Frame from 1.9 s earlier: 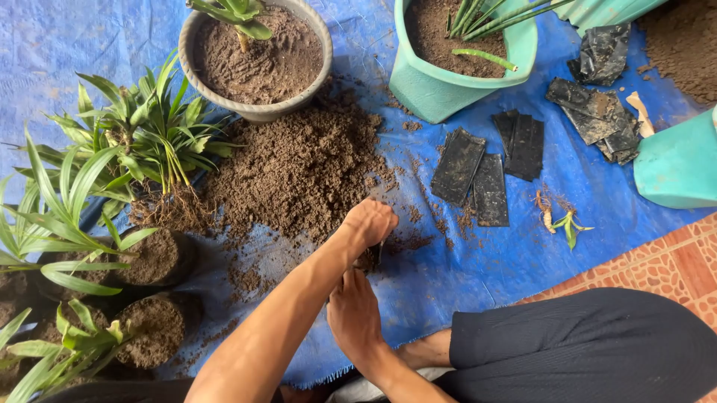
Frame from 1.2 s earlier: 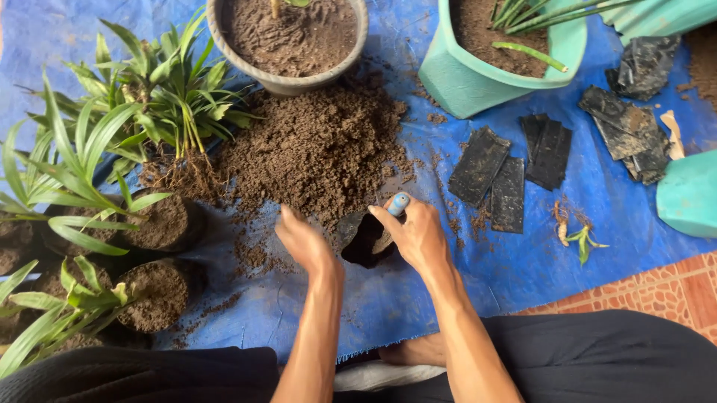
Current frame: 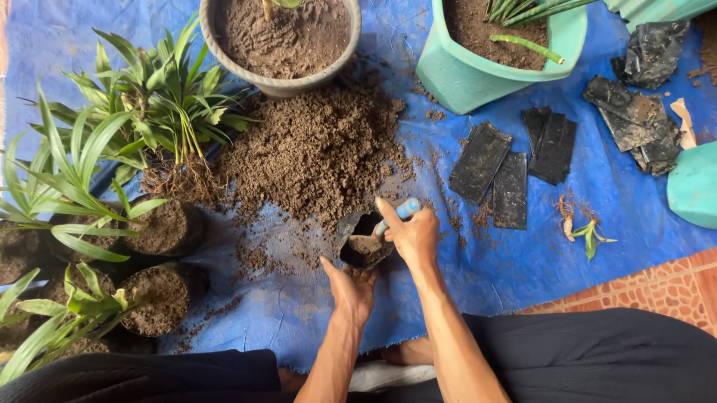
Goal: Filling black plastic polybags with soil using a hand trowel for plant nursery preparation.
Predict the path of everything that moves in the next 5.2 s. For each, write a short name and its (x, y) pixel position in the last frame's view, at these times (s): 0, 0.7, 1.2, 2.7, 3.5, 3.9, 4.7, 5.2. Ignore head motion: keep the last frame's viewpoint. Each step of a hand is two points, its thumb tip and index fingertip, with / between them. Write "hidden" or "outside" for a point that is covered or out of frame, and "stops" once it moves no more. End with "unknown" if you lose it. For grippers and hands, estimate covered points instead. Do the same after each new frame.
hand trowel with blue handle: (381, 228) (390, 233) (390, 234) (413, 211) (379, 188) (379, 191) (407, 205) (393, 254)
left hand: (319, 253)/(352, 260) (315, 244)/(343, 247) (319, 235)/(337, 248) (347, 233)/(348, 219) (347, 230)/(345, 217) stops
right hand: (376, 206)/(383, 228) (393, 225)/(397, 227) (393, 237)/(400, 233) (427, 218)/(431, 229) (384, 193)/(387, 205) (380, 193)/(382, 206) (434, 221)/(432, 237) (406, 257)/(410, 260)

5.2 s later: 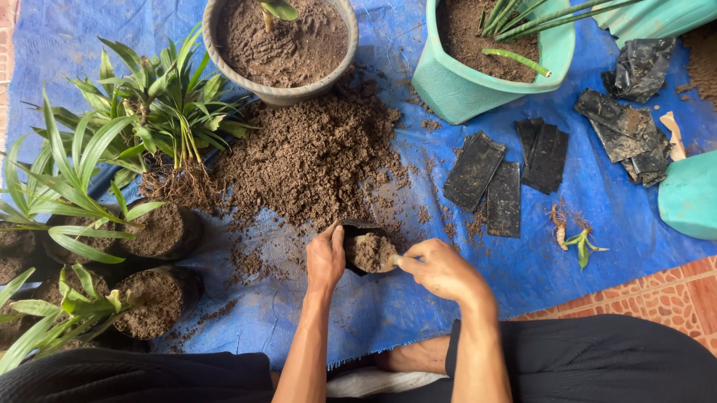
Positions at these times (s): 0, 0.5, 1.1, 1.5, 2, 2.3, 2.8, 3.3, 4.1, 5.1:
hand trowel with blue handle: (387, 257) (374, 249) (376, 250) (376, 256) (374, 251) (382, 257) (392, 252) (394, 256) (380, 257) (382, 258)
left hand: (341, 231)/(342, 224) (340, 229)/(342, 224) (372, 240)/(323, 236) (356, 238)/(315, 237) (339, 243)/(332, 236) (343, 240)/(334, 235) (348, 236)/(342, 246) (352, 244)/(353, 251) (308, 247)/(332, 256) (311, 251)/(343, 258)
right hand: (399, 260)/(404, 263) (366, 262)/(372, 248) (372, 257)/(377, 249) (369, 259)/(374, 252) (383, 271)/(372, 262) (391, 279)/(378, 269) (398, 270)/(392, 259) (399, 270)/(393, 261) (383, 273)/(379, 265) (389, 276)/(379, 267)

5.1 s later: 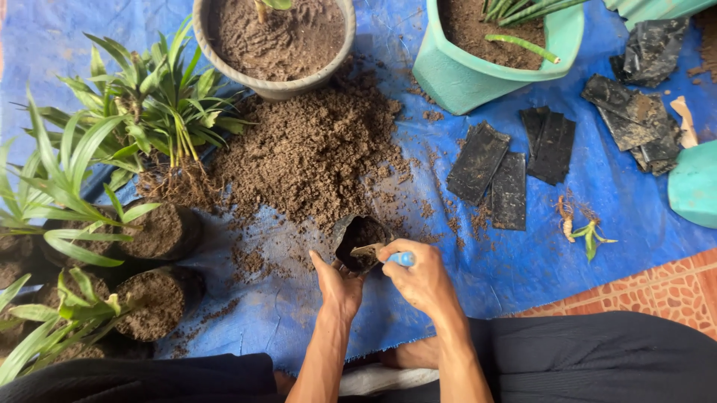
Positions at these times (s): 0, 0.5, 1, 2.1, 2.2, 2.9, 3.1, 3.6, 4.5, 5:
right hand: (389, 272)/(379, 262) (384, 271)/(375, 262) (393, 272)/(382, 262) (370, 251)/(375, 242) (364, 252)/(369, 244) (376, 251)/(383, 243) (384, 255)/(391, 247) (386, 253)/(385, 246) (401, 261)/(380, 264) (406, 269)/(389, 271)

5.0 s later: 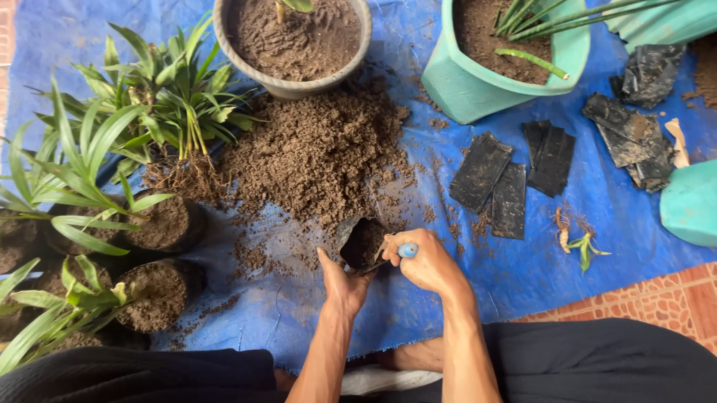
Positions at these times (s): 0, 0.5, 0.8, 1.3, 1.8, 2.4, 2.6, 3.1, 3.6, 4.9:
hand trowel with blue handle: (393, 247) (388, 242) (386, 246) (387, 251) (389, 240) (381, 243) (376, 245) (378, 248) (387, 255) (386, 248)
left hand: (315, 241)/(342, 255) (316, 240)/(343, 254) (316, 241)/(343, 254) (316, 240)/(343, 255) (314, 241)/(342, 254) (311, 233)/(332, 246) (313, 229)/(334, 244) (349, 261)/(347, 270) (354, 257)/(346, 266) (339, 232)/(341, 230)
right hand: (410, 265)/(394, 267) (405, 259)/(386, 257) (401, 261)/(386, 261) (395, 265)/(386, 261) (385, 250)/(387, 241) (378, 251)/(380, 240) (374, 255)/(373, 245) (375, 258)/(375, 249) (378, 265)/(383, 254) (378, 252)/(385, 244)

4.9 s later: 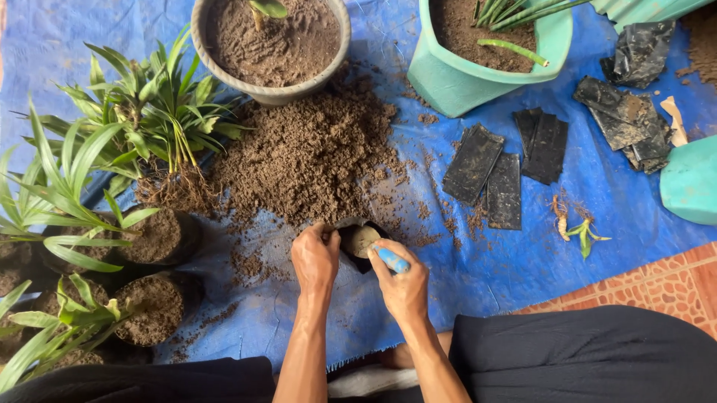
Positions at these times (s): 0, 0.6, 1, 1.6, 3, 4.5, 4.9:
hand trowel with blue handle: (376, 250) (380, 253) (376, 258) (380, 259) (382, 257) (348, 180) (329, 139)
left hand: (331, 236)/(333, 234) (349, 233)/(340, 217) (367, 218)/(369, 210) (366, 213)/(366, 211) (366, 218)/(367, 212) (280, 179)/(275, 175) (269, 159)/(253, 161)
right hand: (368, 254)/(375, 245) (373, 253)/(382, 246) (367, 257)/(376, 253) (373, 264)/(385, 258) (372, 260)/(385, 255) (358, 187)/(371, 189) (337, 155)/(342, 154)

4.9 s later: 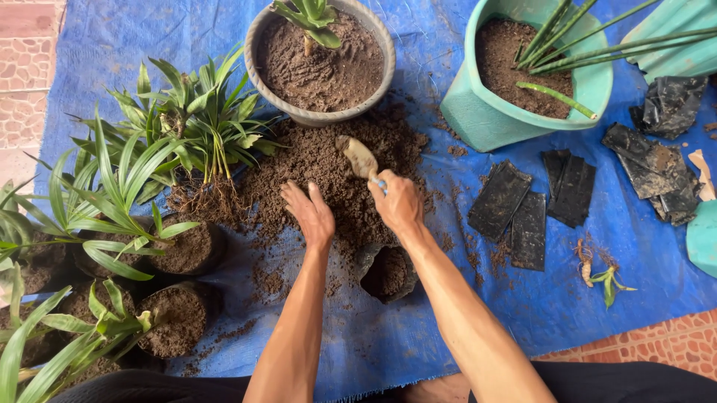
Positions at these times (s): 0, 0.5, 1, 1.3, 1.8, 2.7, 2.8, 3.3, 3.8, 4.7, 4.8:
hand trowel with blue handle: (366, 167) (355, 195) (379, 207) (411, 243) (435, 300) (419, 295) (420, 296) (409, 312) (403, 303) (401, 297) (402, 295)
open black plastic polybag: (385, 272) (385, 272) (385, 272) (385, 272) (391, 276) (394, 276) (394, 274) (399, 274) stops
left hand: (306, 182)/(289, 181) (334, 177)/(312, 169) (333, 172)/(326, 159) (333, 187)/(341, 183) (401, 217)/(405, 230) (400, 219)/(414, 246) (399, 219)/(414, 245) (402, 218)/(417, 245) (410, 219)/(408, 233) (406, 218)/(409, 235) (407, 218)/(407, 228)
right hand: (374, 183)/(378, 182) (357, 206)/(364, 205) (390, 218)/(391, 225) (434, 261)/(430, 273) (459, 319)/(461, 339) (409, 308)/(413, 293) (412, 312)/(415, 298) (399, 331)/(403, 317) (390, 327)/(389, 311) (383, 327)/(383, 311) (386, 324)/(386, 305)

